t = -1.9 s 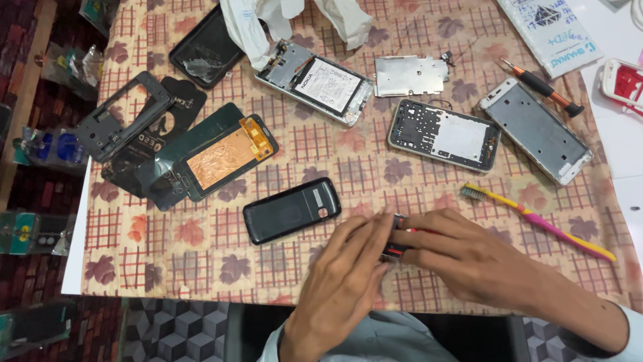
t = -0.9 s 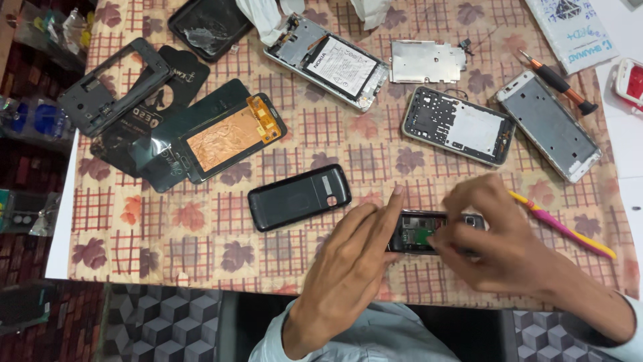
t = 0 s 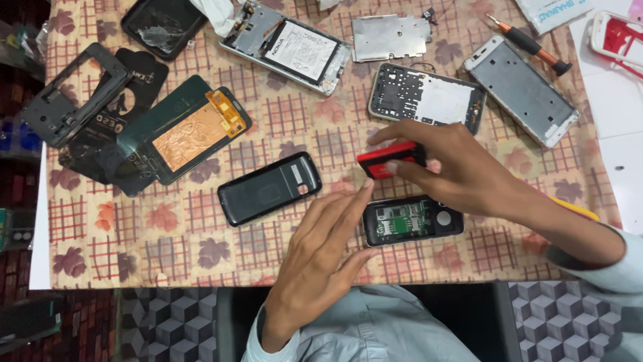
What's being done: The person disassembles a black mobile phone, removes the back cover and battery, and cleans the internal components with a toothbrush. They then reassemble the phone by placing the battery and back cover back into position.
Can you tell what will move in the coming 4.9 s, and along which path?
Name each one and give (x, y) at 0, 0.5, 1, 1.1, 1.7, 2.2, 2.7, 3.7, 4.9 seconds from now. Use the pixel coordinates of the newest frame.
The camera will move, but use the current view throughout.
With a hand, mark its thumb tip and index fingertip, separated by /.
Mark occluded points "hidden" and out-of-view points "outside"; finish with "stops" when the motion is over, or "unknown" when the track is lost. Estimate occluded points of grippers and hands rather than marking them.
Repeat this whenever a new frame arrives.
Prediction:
black mobile phone body: (413, 219) (413, 219) (413, 219) (413, 219) (413, 219) (413, 219) (405, 223) (412, 239) (418, 249)
red and black battery: (391, 159) (371, 153) stops
yellow and pink toothbrush: (573, 207) (573, 207) (573, 207) (573, 207) (504, 188) (559, 234) (492, 209) (490, 190) (484, 197)
left hand: (373, 256)/(368, 181) (367, 256)/(365, 184) (358, 249)/(359, 181) (354, 246)/(357, 181) (337, 232)/(348, 180) (337, 231)/(347, 184) (376, 260)/(353, 184) (371, 243)/(364, 195) (376, 231)/(383, 216)
right hand: (398, 172)/(380, 143) (364, 165)/(359, 131) (363, 171)/(356, 131) (367, 174)/(359, 132) (503, 215)/(499, 189) (535, 222)/(531, 198) (486, 232)/(459, 206) (470, 229)/(432, 212) (458, 236)/(427, 214)

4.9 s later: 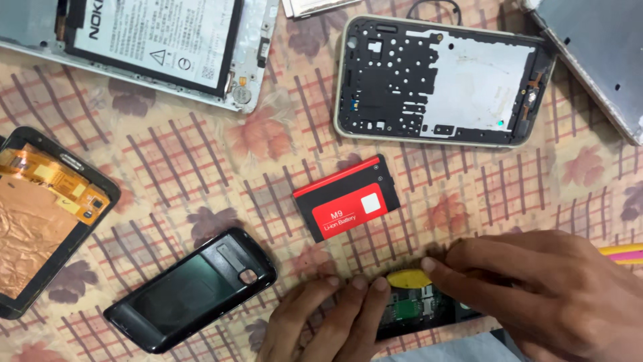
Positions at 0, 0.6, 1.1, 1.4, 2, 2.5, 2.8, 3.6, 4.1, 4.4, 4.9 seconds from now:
black mobile phone body: (427, 305) (427, 297) (421, 289) (415, 268) (427, 275) (424, 269) (425, 273) (427, 258) (440, 264) (465, 288) (459, 289)
yellow and pink toothbrush: (543, 264) (564, 267) (583, 311) (575, 312) (563, 296) (536, 271) (535, 282) (596, 288) (550, 292) (579, 297) (564, 300)
left hand: (368, 303)/(378, 285) (374, 332)/(383, 281) (383, 332)/(374, 281) (386, 330)/(358, 282) (409, 328)/(382, 285) (406, 320)/(374, 278) (401, 318)/(376, 276) (427, 322)/(374, 285) outside/(495, 326) (499, 346)/(472, 297) (484, 335)/(451, 275)
right hand: (488, 304)/(442, 265) (498, 295)/(466, 271) (543, 311)/(532, 286) (535, 302)/(528, 258) (536, 292)/(515, 249) (511, 274)/(490, 226) (521, 293)/(502, 244) (574, 290)/(572, 252) (513, 286)/(497, 233) (529, 286)/(510, 252) (513, 293)/(498, 256)

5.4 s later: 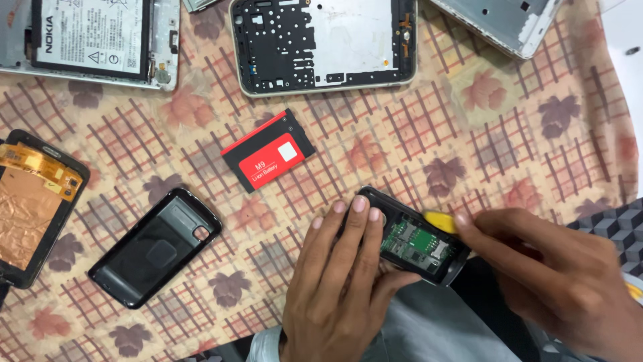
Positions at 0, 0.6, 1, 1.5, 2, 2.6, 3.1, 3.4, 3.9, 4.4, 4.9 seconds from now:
black mobile phone body: (408, 238) (417, 241) (413, 243) (402, 236) (397, 237) (391, 240) (366, 260) (352, 270) (365, 287) (349, 289) (332, 290)
yellow and pink toothbrush: (532, 255) (561, 269) (536, 260) (491, 274) (492, 299) (542, 275) (563, 145) (542, 137) stops
left hand: (416, 269)/(376, 213) (422, 273)/(378, 215) (419, 277)/(377, 214) (422, 268)/(369, 210) (418, 266)/(366, 217) (407, 268)/(351, 226) (388, 282)/(329, 248) (373, 287)/(322, 261) (360, 334)/(312, 306) (345, 305)/(285, 315) (363, 313)/(314, 303)
right hand: (496, 265)/(459, 218) (522, 272)/(494, 235) (526, 273)/(492, 238) (489, 266)/(483, 246) (480, 261)/(479, 237) (531, 243)/(536, 220) (510, 122)/(518, 89) (455, 166)/(461, 140) (383, 273)/(354, 243) (372, 297)/(347, 251) (375, 293)/(338, 249)

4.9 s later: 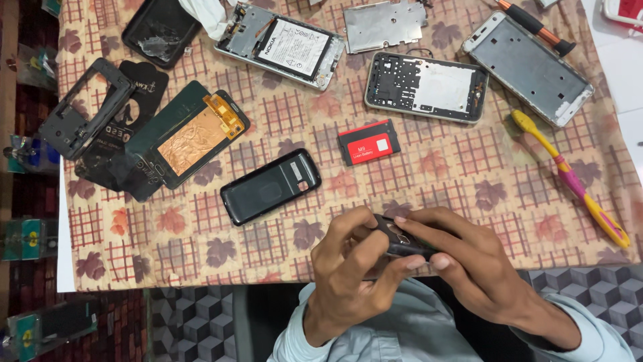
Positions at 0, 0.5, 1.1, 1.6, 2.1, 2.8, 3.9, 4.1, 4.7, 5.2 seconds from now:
black mobile phone body: (400, 241) (411, 244) (440, 239) (416, 246) (405, 251) (405, 232) (394, 225) stops
left hand: (422, 260)/(389, 238) (397, 248)/(407, 249) (397, 240)/(397, 208) (444, 279)/(427, 242) (397, 273)/(368, 232) (391, 243)/(378, 198) (394, 241)/(368, 182) (396, 241)/(362, 177) (382, 245)/(362, 170) (380, 245)/(356, 164)
right hand: (432, 253)/(408, 218) (429, 254)/(402, 225) (439, 250)/(439, 227) (412, 250)/(424, 228) (401, 285)/(394, 228) (408, 256)/(400, 209) (401, 254)/(383, 213) (400, 252)/(384, 213) (388, 256)/(378, 218) (386, 253)/(381, 215)

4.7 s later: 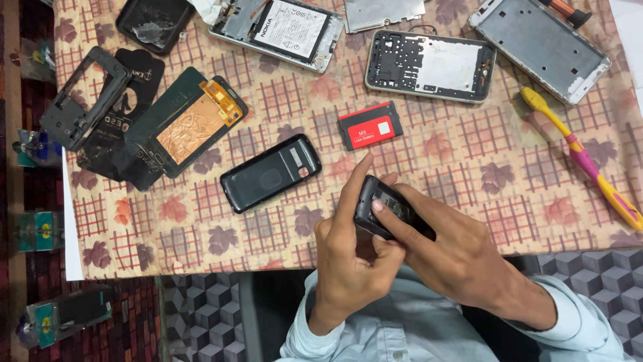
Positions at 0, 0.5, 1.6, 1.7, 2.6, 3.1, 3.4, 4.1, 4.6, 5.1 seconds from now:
black mobile phone body: (392, 213) (394, 210) (390, 196) (392, 197) (398, 205) (399, 195) (398, 195) (403, 192) (402, 188) (412, 189)
left hand: (385, 233)/(363, 156) (383, 233)/(358, 150) (386, 225)/(345, 148) (389, 226)/(350, 151) (399, 244)/(355, 169) (394, 241)/(347, 157) (396, 242)/(381, 182) (400, 237)/(391, 191) (397, 238)/(372, 168) (402, 260)/(395, 185)
right hand: (391, 245)/(381, 206) (389, 242)/(383, 203) (415, 257)/(400, 208) (417, 255)/(405, 212) (421, 246)/(424, 224) (423, 242)/(418, 213) (424, 235)/(422, 209) (424, 230)/(428, 204) (424, 231)/(429, 202) (421, 245)/(427, 201)

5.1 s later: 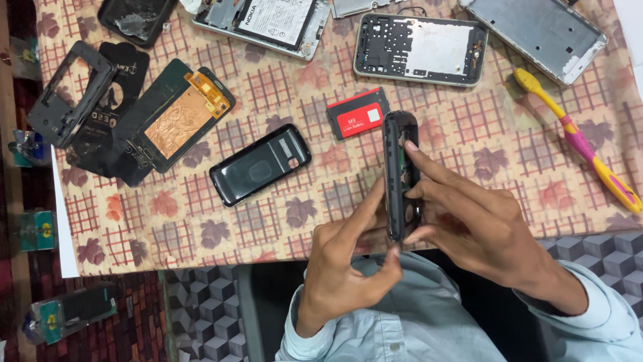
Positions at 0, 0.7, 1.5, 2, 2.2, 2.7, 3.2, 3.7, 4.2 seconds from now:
black mobile phone body: (402, 176) (394, 177) (384, 184) (384, 209) (381, 213) (391, 199) (397, 194) (400, 196) (396, 208)
left hand: (393, 249)/(383, 173) (390, 243)/(375, 181) (353, 249)/(353, 185) (345, 248)/(355, 191) (345, 242)/(351, 175) (357, 231)/(350, 159) (360, 224)/(363, 166) (362, 231)/(359, 173) (363, 249)/(355, 176)
right hand: (412, 233)/(418, 188) (408, 233)/(410, 187) (403, 223)/(387, 193) (386, 233)/(376, 204) (379, 254)/(349, 209) (379, 250)/(364, 184) (383, 222)/(370, 182) (385, 225)/(377, 176) (380, 257)/(374, 172)

